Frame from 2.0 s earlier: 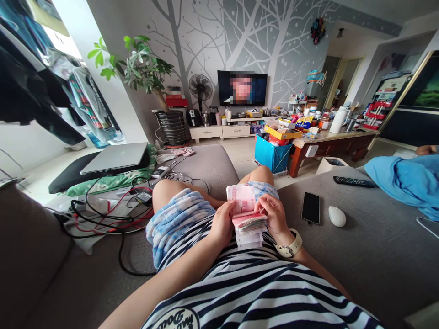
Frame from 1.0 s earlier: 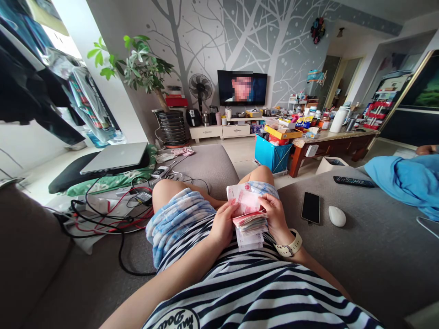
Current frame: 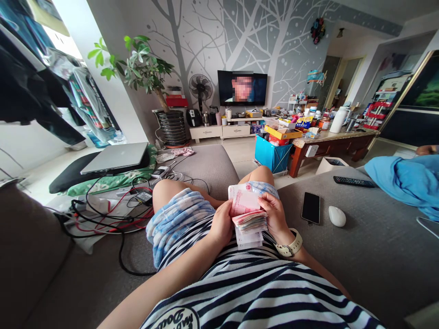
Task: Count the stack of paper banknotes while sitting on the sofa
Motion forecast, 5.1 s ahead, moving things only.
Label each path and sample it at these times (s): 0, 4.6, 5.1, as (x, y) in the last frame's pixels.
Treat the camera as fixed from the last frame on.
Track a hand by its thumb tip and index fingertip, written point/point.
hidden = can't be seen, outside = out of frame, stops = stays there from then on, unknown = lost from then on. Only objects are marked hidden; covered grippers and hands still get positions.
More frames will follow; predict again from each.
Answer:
stack of paper banknotes: (248, 217) (244, 206) (244, 206)
left hand: (236, 202)/(240, 205) (195, 206)/(194, 201) unknown
right hand: (258, 199)/(262, 208) (247, 208)/(243, 199) (247, 208)/(243, 200)

